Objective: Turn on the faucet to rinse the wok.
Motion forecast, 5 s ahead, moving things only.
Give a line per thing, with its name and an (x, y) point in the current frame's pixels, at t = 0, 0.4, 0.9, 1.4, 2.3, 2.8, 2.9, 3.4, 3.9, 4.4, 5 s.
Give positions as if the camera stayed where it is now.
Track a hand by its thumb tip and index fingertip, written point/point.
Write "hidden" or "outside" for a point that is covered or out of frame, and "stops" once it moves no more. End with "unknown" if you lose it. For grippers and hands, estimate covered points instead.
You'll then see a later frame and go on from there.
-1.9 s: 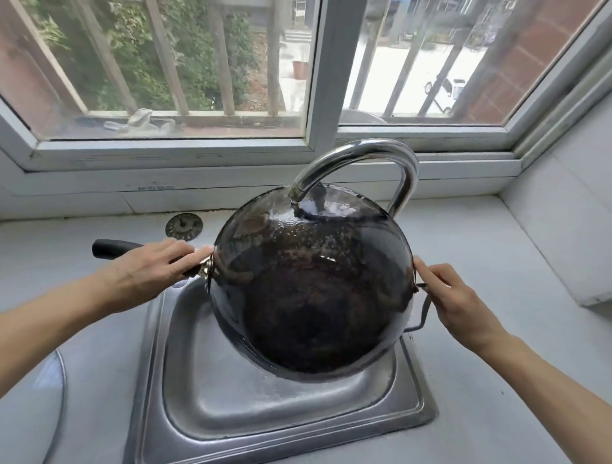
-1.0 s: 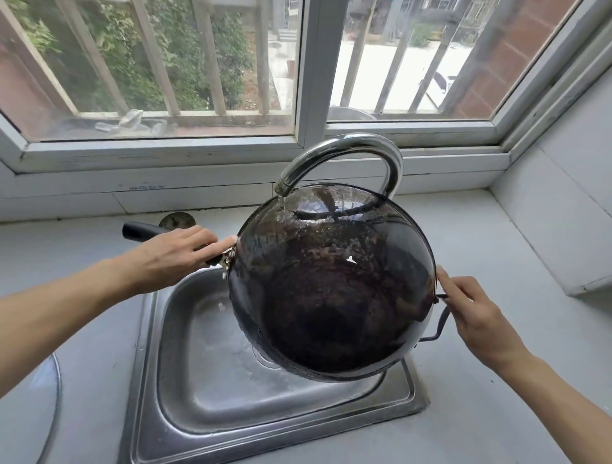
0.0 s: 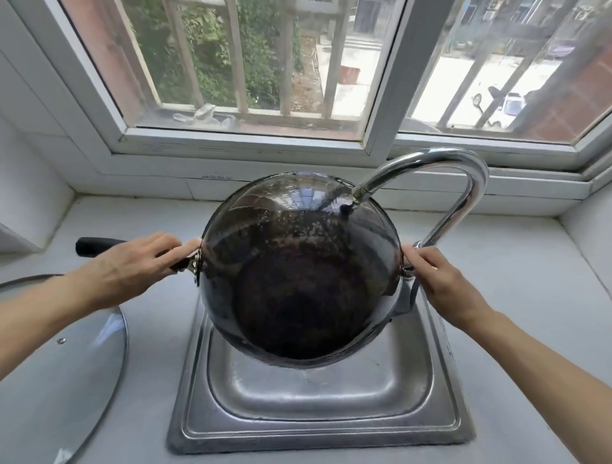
black wok with long handle: (300, 270) (300, 281) (301, 317) (293, 384) (299, 360) (297, 362) (298, 362) (304, 321) (310, 317) (315, 299) (320, 295)
left hand: (172, 265)/(195, 238) (174, 279)/(193, 252) (168, 302)/(173, 282) (150, 331)/(151, 330) (152, 343)/(168, 322) (173, 335)/(180, 322) (173, 333)/(180, 322) (179, 319)/(180, 307) (172, 324)/(180, 303) (177, 317)/(184, 294) (184, 309)/(195, 295)
right hand: (423, 272)/(404, 243) (421, 284)/(404, 256) (437, 319)/(419, 301) (462, 374)/(419, 339) (434, 375)/(406, 316) (416, 372)/(394, 306) (415, 373)/(390, 308) (417, 346)/(404, 269) (408, 336)/(414, 283) (417, 325)/(430, 294) (418, 326)/(420, 280)

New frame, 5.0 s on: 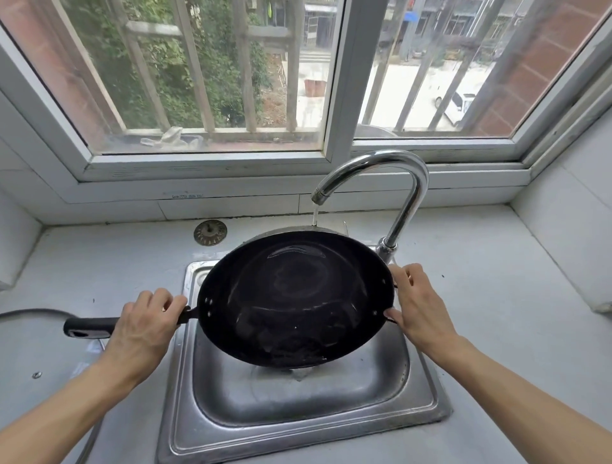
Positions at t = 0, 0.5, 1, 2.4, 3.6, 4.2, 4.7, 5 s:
black wok with long handle: (295, 298) (298, 287) (296, 281) (257, 275) (306, 268) (332, 272) (348, 272) (346, 276)
left hand: (163, 328)/(172, 313) (166, 310)/(176, 298) (166, 295)/(174, 289) (141, 335)/(134, 324) (182, 281)/(180, 270) (205, 247)/(214, 238) (223, 231)/(235, 225) (217, 244)/(230, 236)
right hand: (390, 315)/(386, 272) (385, 307)/(387, 263) (381, 305)/(386, 263) (355, 272)/(348, 232) (392, 298)/(403, 269) (403, 322)/(425, 295) (414, 329)/(438, 301) (415, 330)/(437, 300)

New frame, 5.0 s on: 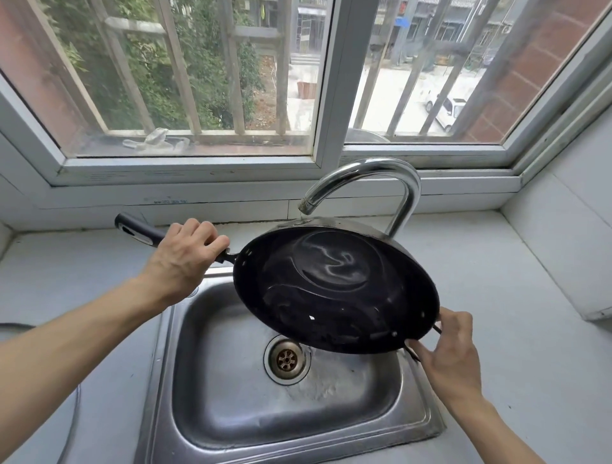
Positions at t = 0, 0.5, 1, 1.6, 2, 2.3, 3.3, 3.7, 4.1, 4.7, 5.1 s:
black wok with long handle: (336, 286) (296, 295) (263, 288) (265, 314) (275, 335) (277, 355) (276, 358) (278, 367) (278, 367) (280, 359) (282, 360)
chrome faucet lever: hidden hidden hidden hidden hidden (339, 249) (339, 249) (339, 249) (339, 249) (339, 249) (343, 235)
left hand: (200, 253)/(214, 244) (157, 293)/(164, 283) (124, 329)/(123, 312) (116, 348)/(126, 320) (123, 338)/(133, 317) (128, 363)/(141, 336) (137, 370)/(148, 343) (139, 369)/(147, 357) (140, 380)/(147, 362) (138, 398)/(149, 367) (144, 392)/(153, 364)
right hand: (407, 342)/(429, 311) (383, 330)/(393, 293) (361, 299)/(362, 257) (365, 317)/(362, 267) (377, 290)/(374, 273) (374, 310)/(369, 292) (377, 359)/(360, 289) (386, 361)/(360, 292) (384, 363)/(359, 291) (321, 277)/(326, 240) (326, 253)/(337, 227)

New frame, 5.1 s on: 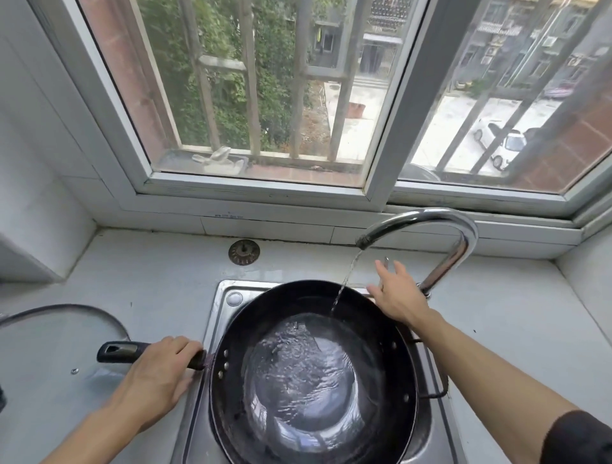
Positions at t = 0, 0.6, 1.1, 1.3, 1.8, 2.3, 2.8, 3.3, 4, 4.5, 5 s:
black wok with long handle: (314, 383) (313, 389) (309, 387) (300, 372) (296, 315) (290, 336) (297, 346) (318, 327) (300, 314) (322, 315) outside
chrome faucet lever: (386, 269) (385, 283) (385, 283) (385, 283) (385, 283) (385, 283) hidden hidden hidden hidden hidden
left hand: (188, 389)/(199, 364) (184, 385)/(197, 360) (188, 367)/(195, 356) (178, 362)/(185, 351) (165, 343)/(169, 327) (155, 367)/(157, 356) (145, 375)/(136, 372) (119, 357)/(111, 355) (82, 347)/(72, 342) (106, 326)/(105, 309) (273, 366)/(320, 342)
right hand: (367, 284)/(380, 259) (404, 395)/(393, 320) (425, 401)/(398, 323) (418, 390)/(396, 311) (414, 346)/(400, 288) (397, 372)/(400, 313) (425, 367)/(444, 333) (517, 374)/(531, 311) (508, 376)/(516, 292) (542, 409)/(546, 286) outside

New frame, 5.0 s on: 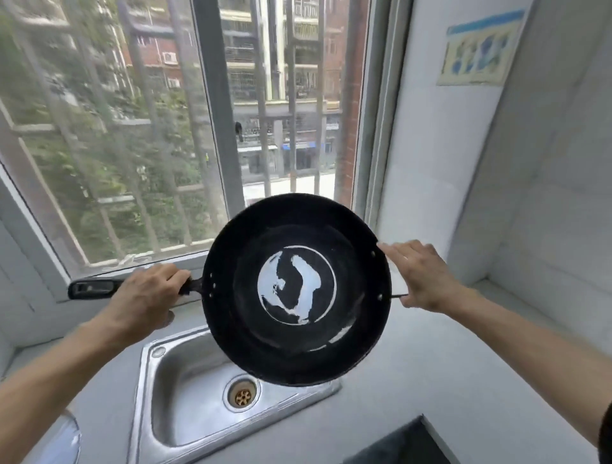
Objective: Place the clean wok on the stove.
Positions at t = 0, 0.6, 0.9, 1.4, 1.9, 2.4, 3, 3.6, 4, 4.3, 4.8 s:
black wok with long handle: (296, 290) (550, 397) outside hidden hidden hidden hidden hidden hidden hidden hidden
left hand: (163, 309)/(179, 287) (405, 324)/(414, 315) (544, 413)/(570, 410) outside unknown
right hand: (405, 308)/(380, 249) outside unknown

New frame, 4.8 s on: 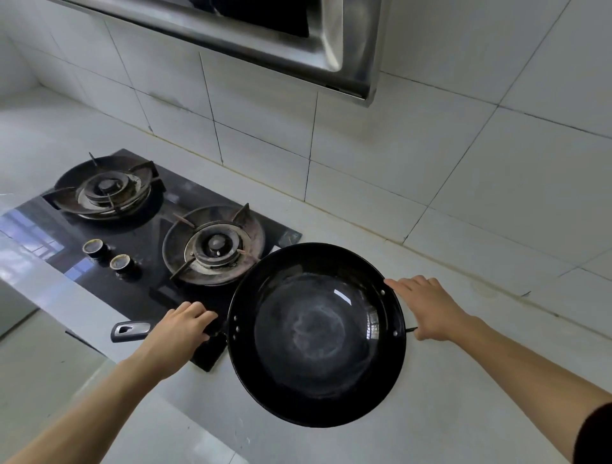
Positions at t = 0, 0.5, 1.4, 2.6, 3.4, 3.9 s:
black wok with long handle: (317, 335) (319, 330) (312, 329) (320, 320) (319, 323) (306, 338)
left hand: (203, 350)/(212, 325) (213, 352)/(218, 330) (246, 408)/(232, 405) (270, 420)/(271, 398) (280, 441)/(276, 403) (261, 380)/(257, 342)
right hand: (415, 333)/(387, 275) (410, 309)/(386, 265) (355, 376)/(368, 341) (346, 391)/(370, 383) (354, 395)/(376, 375) (342, 382)/(364, 347)

